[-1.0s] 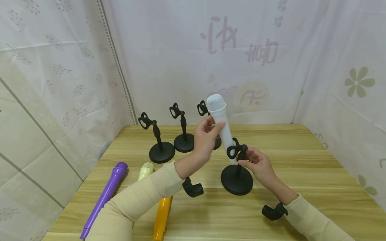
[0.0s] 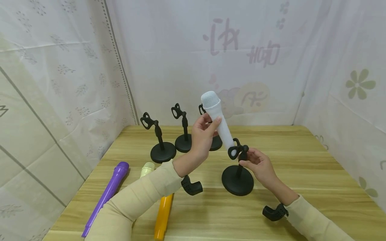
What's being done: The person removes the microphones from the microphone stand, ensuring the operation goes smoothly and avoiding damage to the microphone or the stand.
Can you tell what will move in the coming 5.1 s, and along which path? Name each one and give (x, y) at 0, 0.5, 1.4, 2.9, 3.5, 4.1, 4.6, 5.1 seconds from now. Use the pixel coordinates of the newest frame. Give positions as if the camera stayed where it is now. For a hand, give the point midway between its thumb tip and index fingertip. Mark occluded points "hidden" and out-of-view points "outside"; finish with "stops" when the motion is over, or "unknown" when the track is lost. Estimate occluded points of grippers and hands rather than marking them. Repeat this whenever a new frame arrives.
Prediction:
white microphone: (221, 124) (220, 123) (218, 121) (210, 116) (201, 115) (200, 128) (201, 137) (200, 145)
left hand: (213, 116) (213, 115) (210, 112) (197, 104) (189, 105) (190, 116) (191, 124) (191, 130)

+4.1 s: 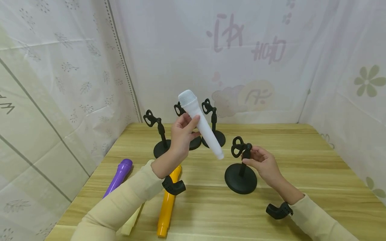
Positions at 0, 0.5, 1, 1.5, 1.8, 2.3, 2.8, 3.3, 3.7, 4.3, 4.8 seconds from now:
white microphone: (203, 126) (204, 135) (203, 144) (203, 153) (203, 159) (205, 169) (205, 179) (205, 184) (206, 188) (206, 193) (206, 195)
black microphone stand: (242, 169) (242, 168) (243, 168) (242, 168) (244, 167) (247, 157) (248, 144) (248, 133) (248, 129) (247, 128) (245, 128)
left hand: (193, 114) (194, 122) (194, 129) (194, 136) (196, 141) (200, 150) (200, 158) (201, 163) (202, 168) (201, 174) (201, 176)
right hand: (240, 155) (240, 155) (240, 156) (240, 155) (241, 153) (245, 142) (247, 128) (246, 117) (246, 113) stops

